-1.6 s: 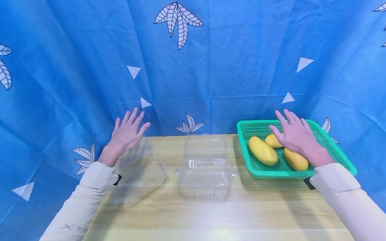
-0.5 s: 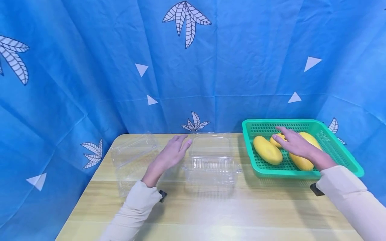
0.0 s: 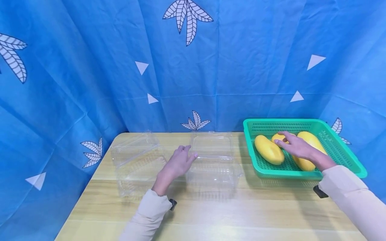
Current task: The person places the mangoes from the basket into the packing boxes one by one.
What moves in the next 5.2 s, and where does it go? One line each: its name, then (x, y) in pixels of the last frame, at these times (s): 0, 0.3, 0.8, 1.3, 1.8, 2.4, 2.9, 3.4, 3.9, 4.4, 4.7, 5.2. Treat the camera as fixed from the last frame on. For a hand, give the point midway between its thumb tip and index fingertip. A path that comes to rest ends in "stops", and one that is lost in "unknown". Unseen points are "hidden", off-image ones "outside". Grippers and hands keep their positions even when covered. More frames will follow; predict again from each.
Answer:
large yellow mango: (269, 149) (269, 149) (269, 149) (269, 149) (269, 149) (269, 149) (267, 150) (270, 152) (275, 152) (276, 144) (277, 140) (278, 135)
left hand: (191, 149) (192, 156) (186, 162) (183, 171) (180, 168) (182, 170) (183, 167) stops
right hand: (275, 137) (273, 138) (269, 141) (267, 143) (267, 144) (266, 145) (263, 146) (265, 149) (270, 148) (273, 141) (274, 137) (276, 131)

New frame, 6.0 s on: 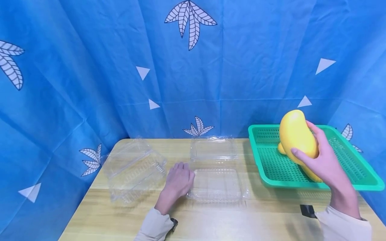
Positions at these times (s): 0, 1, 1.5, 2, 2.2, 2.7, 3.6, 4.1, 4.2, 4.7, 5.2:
large yellow mango: (298, 137) (280, 137) (280, 139) (275, 140) (270, 141) (266, 144) (243, 154) (228, 162) (226, 163) (218, 174) (215, 179)
right hand: (299, 136) (285, 135) (286, 133) (274, 137) (270, 139) (265, 139) (241, 152) (227, 164) (225, 166) (218, 176) (215, 180)

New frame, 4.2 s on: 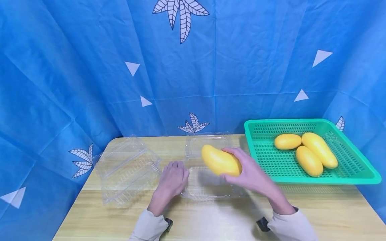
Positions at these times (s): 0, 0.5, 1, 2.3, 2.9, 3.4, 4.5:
large yellow mango: (221, 161) (214, 172) (210, 177) (208, 185) stops
right hand: (220, 164) (213, 174) (210, 179) (207, 185) (206, 182) (205, 181) (227, 155)

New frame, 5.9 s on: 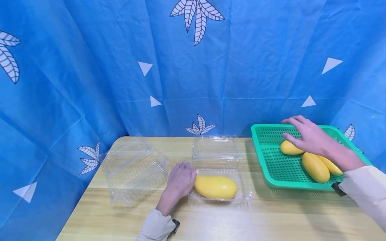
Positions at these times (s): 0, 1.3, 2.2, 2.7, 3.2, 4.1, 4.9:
small yellow mango: (293, 147) (293, 147) (293, 147) (292, 147) (292, 144) (297, 136) (294, 138)
right hand: (281, 130) (291, 141) (287, 150) (287, 150) (287, 149) (289, 138) (284, 138)

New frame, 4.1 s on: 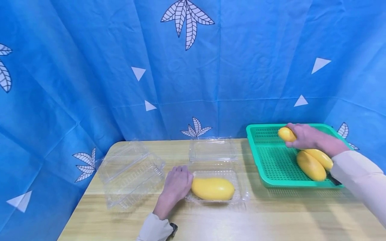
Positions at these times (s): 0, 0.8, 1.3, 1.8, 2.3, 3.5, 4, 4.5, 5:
small yellow mango: (289, 135) (286, 138) (287, 140) (285, 143) (286, 148) (267, 148) (255, 151) (244, 153) (234, 158)
right hand: (283, 138) (278, 138) (277, 138) (278, 136) (276, 138) (260, 140) (249, 141) (239, 146) (229, 155)

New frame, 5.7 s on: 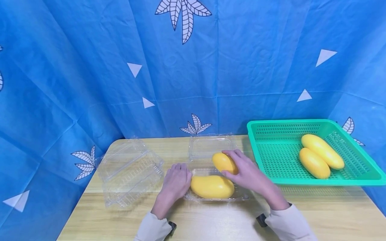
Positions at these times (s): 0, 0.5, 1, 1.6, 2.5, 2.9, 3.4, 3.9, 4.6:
small yellow mango: (226, 164) (223, 167) (222, 168) (219, 167) stops
right hand: (220, 163) (220, 165) (219, 167) (216, 167) (218, 159) (230, 147) (234, 147) (232, 151) (229, 149)

